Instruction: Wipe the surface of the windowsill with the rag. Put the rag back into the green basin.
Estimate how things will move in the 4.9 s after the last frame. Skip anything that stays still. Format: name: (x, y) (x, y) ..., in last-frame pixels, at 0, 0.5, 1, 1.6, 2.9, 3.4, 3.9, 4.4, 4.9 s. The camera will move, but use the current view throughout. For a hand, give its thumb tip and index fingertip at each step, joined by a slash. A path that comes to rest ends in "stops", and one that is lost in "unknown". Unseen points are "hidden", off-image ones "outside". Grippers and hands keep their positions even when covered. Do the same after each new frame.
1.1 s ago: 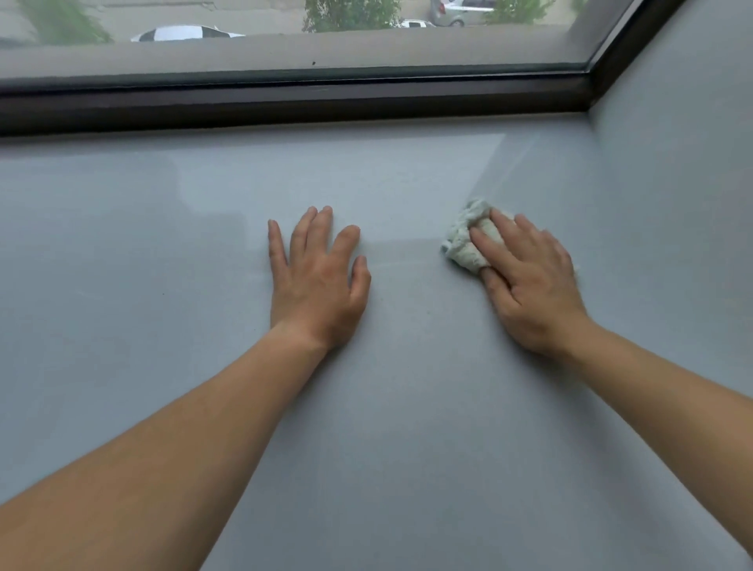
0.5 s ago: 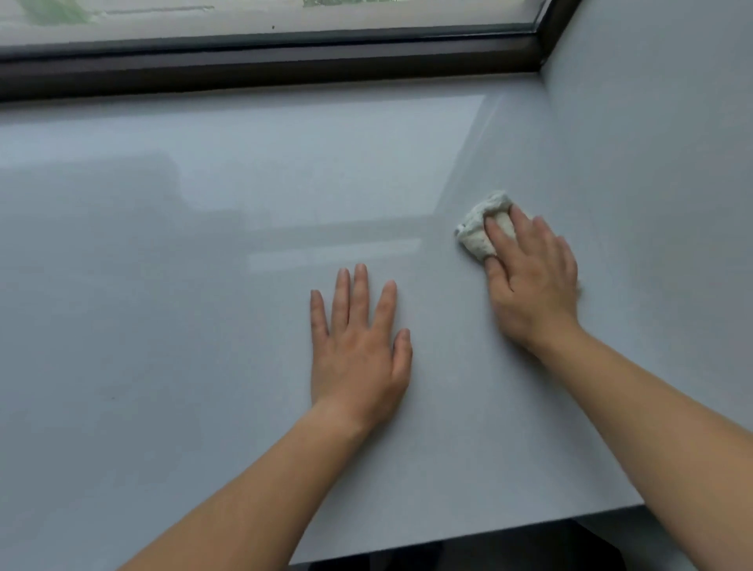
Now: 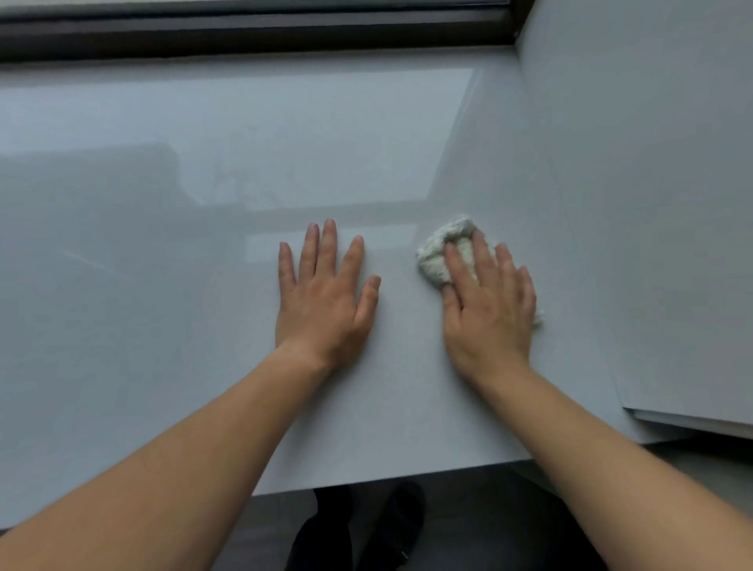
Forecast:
white rag: (459, 257) (467, 331) (513, 382) (511, 189) (545, 382) (293, 448) outside hidden hidden
left hand: (371, 277)/(354, 234) (416, 313)/(401, 273) (409, 336)/(391, 288) (391, 220)/(381, 192) (304, 389)/(293, 359) (167, 505)/(169, 460) outside unknown
right hand: (449, 288)/(449, 247) (464, 368)/(454, 320) (519, 419)/(501, 368) (501, 211)/(508, 176) (524, 411)/(534, 367) (293, 484)/(282, 444) outside unknown

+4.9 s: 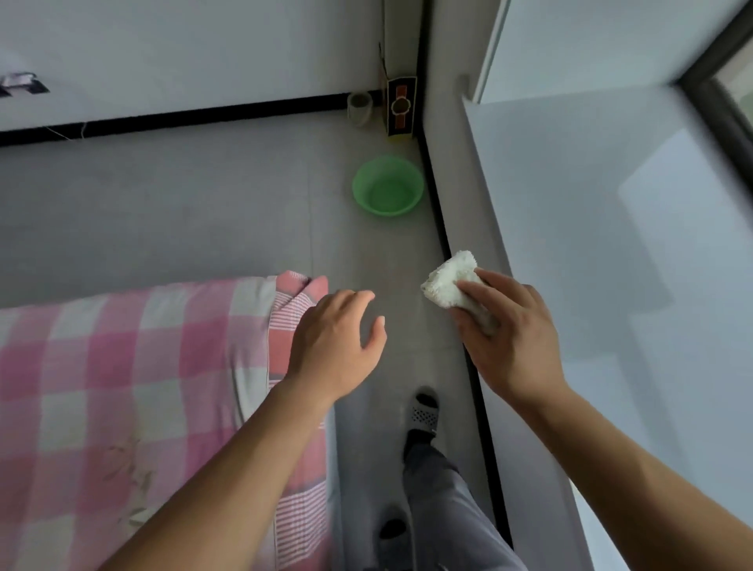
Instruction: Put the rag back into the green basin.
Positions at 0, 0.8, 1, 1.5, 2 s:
white rag: (456, 286) (388, 58) (387, 47) (387, 77) (377, 153)
left hand: (376, 318)/(367, 302) (342, 80)/(337, 81) (350, 62)/(346, 64) (365, 74)/(365, 79) (363, 139)/(368, 141)
right hand: (459, 309)/(462, 286) (386, 68)/(391, 63) (385, 53)/(390, 52) (383, 78)/(388, 82) (371, 154)/(377, 157)

